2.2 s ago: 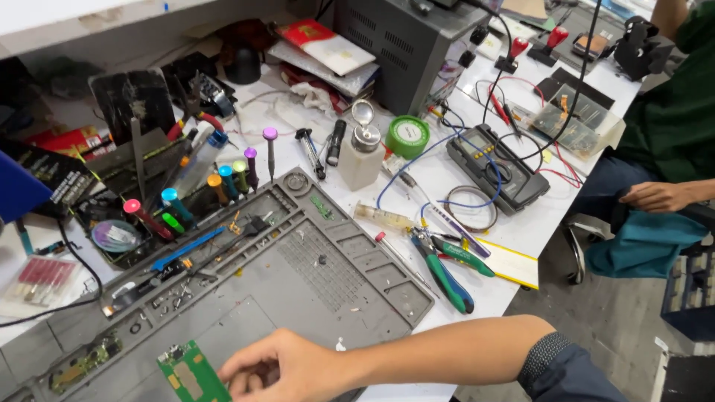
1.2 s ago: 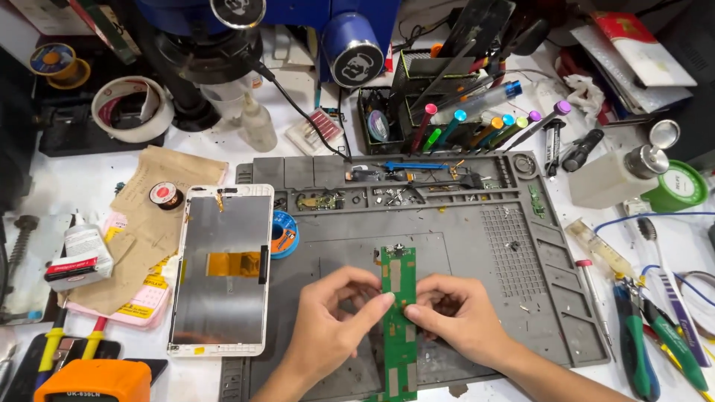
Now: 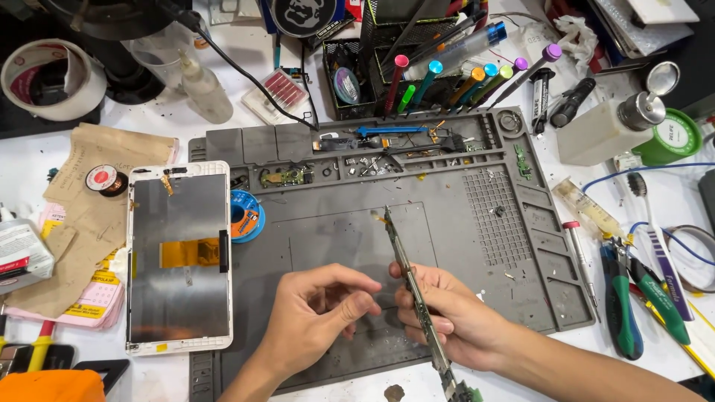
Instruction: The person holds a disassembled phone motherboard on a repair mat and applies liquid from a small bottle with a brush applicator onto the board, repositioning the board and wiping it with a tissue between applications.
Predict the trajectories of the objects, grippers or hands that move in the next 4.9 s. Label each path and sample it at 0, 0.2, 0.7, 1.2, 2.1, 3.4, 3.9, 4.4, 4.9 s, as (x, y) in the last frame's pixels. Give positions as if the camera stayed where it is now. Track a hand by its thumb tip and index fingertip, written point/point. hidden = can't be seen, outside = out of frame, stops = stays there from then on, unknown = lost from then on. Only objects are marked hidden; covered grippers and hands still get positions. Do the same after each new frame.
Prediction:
long green circuit board: (422, 313) (423, 311) (401, 308) (379, 299) (374, 306) (377, 317) (378, 324) (391, 312) (391, 284)
left hand: (372, 296)/(377, 293) (374, 298)/(378, 295) (365, 294)/(376, 290) (375, 295)/(371, 291) (349, 273)/(349, 254) (363, 299)/(355, 272) (386, 321)/(373, 290) (362, 305)/(355, 280) (358, 302)/(354, 295)
right hand: (397, 297)/(392, 282) (397, 295)/(391, 280) (399, 273)/(391, 285) (388, 286)/(392, 283) (383, 295)/(381, 283) (381, 306)/(370, 287) (385, 344)/(400, 329) (386, 326)/(375, 283) (388, 306)/(386, 248)

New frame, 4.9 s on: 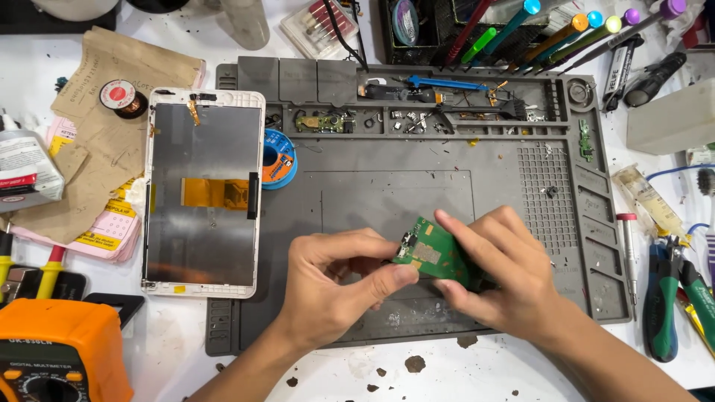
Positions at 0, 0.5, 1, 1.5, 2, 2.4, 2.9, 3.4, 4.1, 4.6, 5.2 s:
long green circuit board: (449, 257) (452, 263) (451, 262) (453, 232) (447, 238) (448, 240) (470, 280) (472, 277) (478, 262) (478, 242) (447, 221)
left hand: (414, 272)/(408, 264) (405, 278)/(404, 261) (386, 243)/(395, 257) (381, 226)/(399, 240) (397, 248)/(415, 245) (399, 250)/(417, 252) (418, 282)/(431, 271) (421, 281)/(428, 273) (429, 298)/(435, 264) (409, 259)/(412, 254) (369, 219)/(366, 207)
right hand: (438, 280)/(443, 217) (447, 292)/(455, 220) (455, 268)/(465, 227) (458, 247)/(455, 204) (471, 254)/(444, 216) (477, 253)/(445, 220) (499, 259)/(444, 250) (477, 269)/(446, 248) (479, 249)/(505, 235) (472, 260)/(476, 215) (441, 246)/(429, 216)

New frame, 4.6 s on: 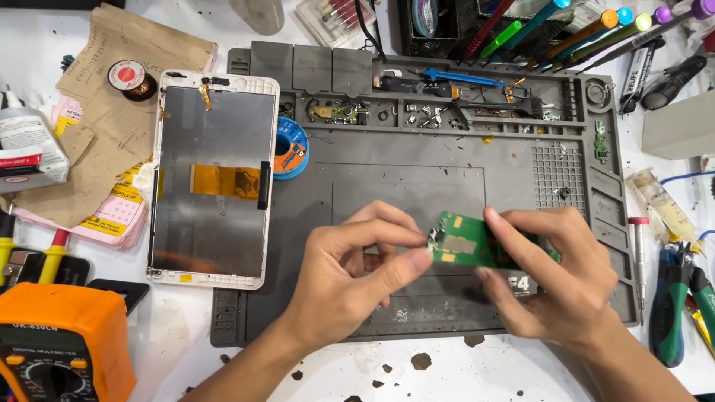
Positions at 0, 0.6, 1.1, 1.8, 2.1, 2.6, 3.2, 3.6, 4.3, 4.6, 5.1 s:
long green circuit board: (486, 243) (477, 224) (477, 234) (471, 229) (467, 228) (512, 226) (487, 227) (495, 242) stops
white-framed tablet screen: (213, 180) (213, 180) (213, 180) (213, 180) (213, 180) (213, 180) (213, 180) (213, 180) (132, 150) (147, 136) (130, 143)
left hand: (425, 260)/(427, 254) (381, 216)/(379, 205) (385, 234)/(404, 222) (399, 220)/(401, 221) (403, 234)/(401, 230) (386, 251)/(395, 227) (386, 241)/(398, 231) (388, 249)/(399, 229) (179, 158)/(106, 127) (196, 164)/(111, 129) (155, 142)/(116, 121)
right hand: (487, 263)/(493, 217) (453, 246)/(442, 216) (461, 248)/(446, 221) (453, 242)/(444, 217) (455, 246)/(443, 222) (440, 270)/(433, 248) (645, 203)/(663, 170) (634, 212)/(646, 167) (622, 203)/(646, 160) (513, 197)/(504, 170) (239, 176)/(222, 162)

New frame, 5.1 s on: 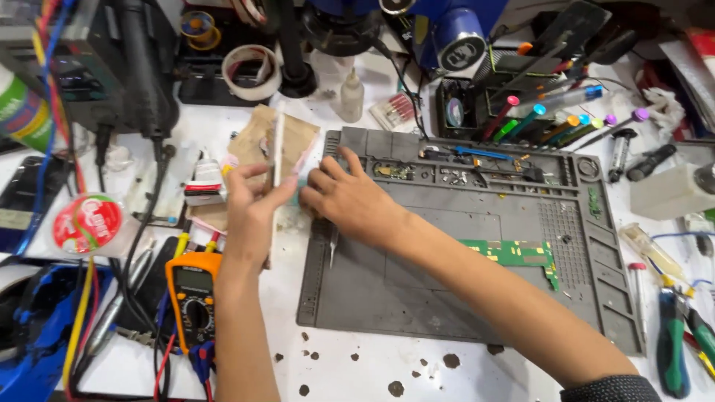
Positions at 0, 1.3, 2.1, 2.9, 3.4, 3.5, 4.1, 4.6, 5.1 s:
long green circuit board: (500, 252) (491, 242) (489, 236) stops
white-framed tablet screen: (276, 179) (305, 198) stops
small bottle of amber liquid: hidden (519, 236) (474, 250) stops
left hand: (298, 177)/(268, 167) (431, 242)/(447, 236) (431, 249)/(428, 249) (433, 250)/(431, 247) (428, 253)/(431, 246) (428, 253)/(430, 246) (428, 253)/(430, 248) (404, 241)/(431, 244) (401, 241)/(431, 245)
right hand: (324, 208)/(317, 197) (509, 236)/(513, 232) (467, 256)/(477, 242) (462, 259)/(475, 246) (457, 260)/(474, 241) (458, 260)/(475, 243) (459, 263)/(471, 246) (462, 260)/(472, 244) (459, 258)/(471, 241)

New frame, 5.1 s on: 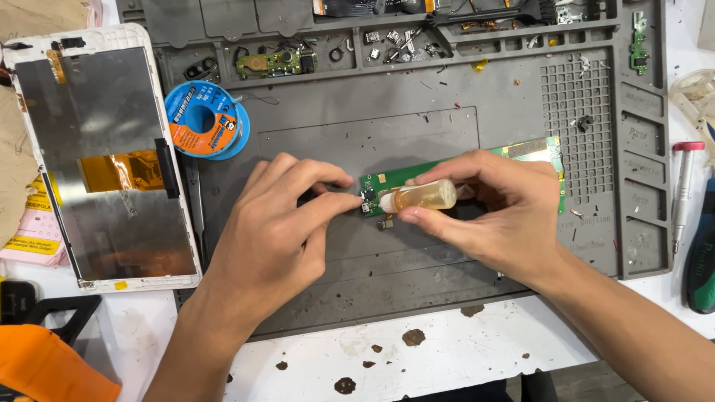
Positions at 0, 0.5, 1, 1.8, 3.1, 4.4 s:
long green circuit board: (456, 173) (453, 173) (450, 173) (450, 176) (435, 178) (404, 176)
small bottle of amber liquid: (420, 198) (421, 201) (419, 212) (409, 224) (410, 220) (426, 183)
left hand: (307, 202)/(355, 202) (306, 199)/(356, 202) (307, 202)/(350, 202) (307, 201)/(342, 208) (289, 202)/(328, 214) (293, 207)/(332, 218)
right hand: (403, 218)/(420, 183) (406, 218)/(424, 192) (396, 227)/(423, 193) (393, 241)/(408, 214) (391, 226)/(417, 210) (415, 195)/(435, 165)

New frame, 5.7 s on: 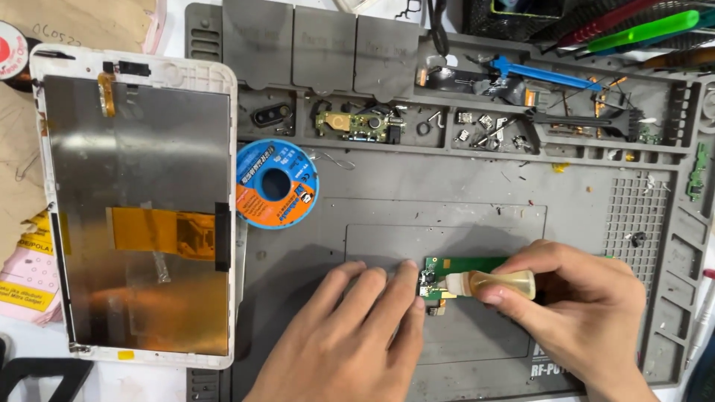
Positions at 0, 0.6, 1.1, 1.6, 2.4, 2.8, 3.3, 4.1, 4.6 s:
long green circuit board: (480, 269) (492, 253) stops
small bottle of amber liquid: (494, 285) (522, 266) (515, 258) (526, 267) (551, 285) (488, 384) (424, 324) (358, 255) (320, 162)
left hand: (416, 308)/(400, 312) (390, 299)/(391, 316) (340, 282)/(368, 303) (333, 284)/(369, 307) (359, 286)/(383, 296) outside/(487, 347) (442, 345)/(426, 292) (377, 275)/(339, 217) (342, 198)/(248, 81)
right hand: (485, 293)/(502, 278) (514, 291)/(549, 235) (514, 282)/(531, 227) (533, 287)/(560, 246) (567, 313)/(574, 263) (490, 385)/(530, 389) outside/(658, 356) outside outside

